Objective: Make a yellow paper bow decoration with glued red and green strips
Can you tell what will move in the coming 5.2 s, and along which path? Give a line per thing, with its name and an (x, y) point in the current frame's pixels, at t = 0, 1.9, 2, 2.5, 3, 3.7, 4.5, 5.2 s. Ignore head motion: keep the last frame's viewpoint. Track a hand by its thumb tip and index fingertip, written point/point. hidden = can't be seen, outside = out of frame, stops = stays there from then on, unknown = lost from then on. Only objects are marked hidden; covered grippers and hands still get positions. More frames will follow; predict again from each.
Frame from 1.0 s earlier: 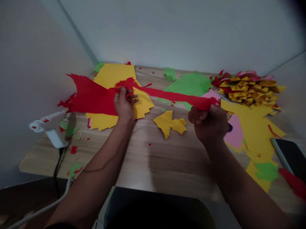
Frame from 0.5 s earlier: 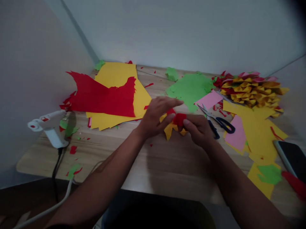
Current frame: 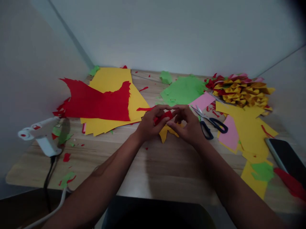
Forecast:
long red paper strip: (164, 116) (179, 88) (171, 93) (165, 122) (178, 116) (161, 107) (158, 127) (159, 115)
yellow paper bow: (165, 132) (165, 132) (165, 132) (165, 132) (168, 124) (172, 134) (169, 139) (169, 139)
left hand: (168, 118)/(171, 108) (165, 8)/outside (159, 41)/(153, 29) (146, 108)/(149, 103) (181, 144)/(184, 129) (158, 113)/(156, 120) (164, 113)/(165, 111) (155, 107)/(153, 104)
right hand: (168, 121)/(171, 110) (205, 136)/(204, 130) (190, 142)/(188, 136) (174, 146)/(174, 143) (183, 99)/(178, 94) (176, 119)/(170, 118) (168, 133)/(162, 126) (167, 130)/(169, 134)

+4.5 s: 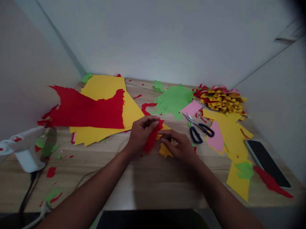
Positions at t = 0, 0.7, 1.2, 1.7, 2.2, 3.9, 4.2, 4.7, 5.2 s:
long red paper strip: (153, 135) (154, 123) (158, 134) (150, 104) (140, 121) (127, 126) (127, 126) (127, 126) (137, 115)
white hot glue gun: (23, 146) (23, 146) (23, 146) (23, 146) (23, 146) (83, 143) (157, 145) (204, 140) (186, 140)
left hand: (159, 122)/(159, 119) (151, 116)/(148, 114) (145, 101)/(147, 97) (125, 71)/(125, 68) (161, 135)/(162, 134) unknown
right hand: (162, 140)/(157, 133) (162, 138)/(164, 141) (175, 160)/(174, 157) (171, 133)/(168, 128) (164, 133)/(161, 129) (78, 165)/(82, 167) (149, 170)/(150, 155) (196, 144)/(189, 146) (180, 143)/(183, 156)

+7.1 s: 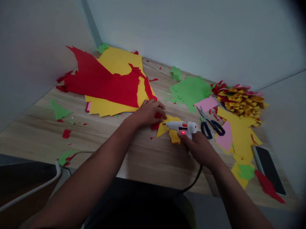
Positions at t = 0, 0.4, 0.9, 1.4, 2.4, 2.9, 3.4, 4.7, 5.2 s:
white hot glue gun: (183, 128) (184, 131) (185, 129) (187, 132) (197, 127) (51, 110) (35, 113) (32, 110) (32, 110)
left hand: (162, 120)/(165, 119) (162, 120)/(165, 118) (162, 120)/(166, 118) (162, 120)/(165, 117) (146, 120)/(143, 121) unknown
right hand: (178, 132)/(185, 146) (178, 135)/(187, 149) (179, 135)/(188, 149) (181, 136)/(190, 149) (189, 140)/(181, 129) (23, 130)/(41, 118) (38, 130)/(49, 118) (173, 124)/(170, 124) (173, 123)/(171, 113)

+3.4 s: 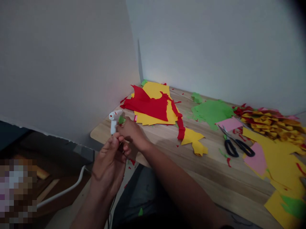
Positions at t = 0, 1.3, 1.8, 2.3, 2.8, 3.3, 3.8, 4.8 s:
long red paper strip: (179, 117) (181, 114) (186, 115) (181, 113) (185, 120) (177, 118) (175, 119) (185, 128)
left hand: (120, 138)/(120, 135) (183, 129)/(189, 130) (190, 123)/(190, 124) (177, 128)/(181, 129) (189, 123)/(186, 122) (186, 132)/(189, 128) (183, 134)/(186, 132) (179, 128)/(178, 129)
right hand: (118, 126)/(121, 121) (198, 135)/(195, 135) (198, 133)/(196, 126) (202, 133)/(198, 132) (192, 130)/(191, 128) (194, 136)/(193, 135) (193, 139)/(193, 135) (200, 148)/(200, 140)

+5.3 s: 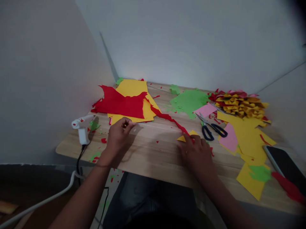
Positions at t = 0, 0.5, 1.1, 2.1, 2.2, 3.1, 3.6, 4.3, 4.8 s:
large torn red paper sheet: (120, 104) (117, 103) (119, 106) (131, 128) (131, 128) (127, 134) (123, 137) (121, 139) (117, 138)
yellow paper bow: (189, 137) (192, 144) stops
dark-handled scissors: (210, 128) (213, 126) (217, 124) (166, 170) (165, 171) (161, 169) (161, 168) (158, 164) (158, 174)
left hand: (134, 121)/(131, 127) (135, 116)/(136, 113) (133, 119)/(137, 116) (153, 149)/(156, 148) (152, 149)/(155, 149) (151, 151)/(152, 155) (150, 153)/(151, 157) (148, 154)/(150, 158) (140, 141)/(143, 138)

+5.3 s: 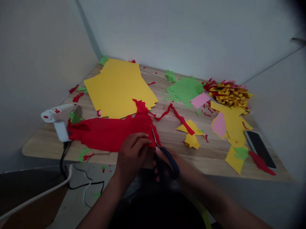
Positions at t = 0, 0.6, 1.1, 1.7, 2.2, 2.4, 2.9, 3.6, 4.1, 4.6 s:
large torn red paper sheet: (114, 133) (115, 134) (115, 133) (116, 133) (119, 144) (119, 143) (120, 145) (122, 148) (120, 152) (123, 156)
dark-handled scissors: (161, 155) (160, 154) (161, 159) (166, 175) (163, 187) (164, 191) (162, 197) (161, 187) (159, 182) (159, 183)
left hand: (145, 142)/(149, 143) (145, 147)/(150, 148) (138, 142)/(143, 139) (141, 138)/(142, 134) (142, 161)/(148, 152) (141, 163)/(148, 156) (141, 155)/(142, 146) (139, 157)/(139, 151) (139, 156)/(138, 150) (141, 161)/(139, 156)
right hand: (155, 147)/(154, 156) (153, 149)/(154, 158) (153, 152)/(154, 161) (162, 174)/(159, 186) (155, 189)/(155, 185) (154, 192)/(155, 188) (152, 202)/(152, 192) (151, 189)/(154, 185) (151, 182)/(153, 179) (151, 183)/(151, 179)

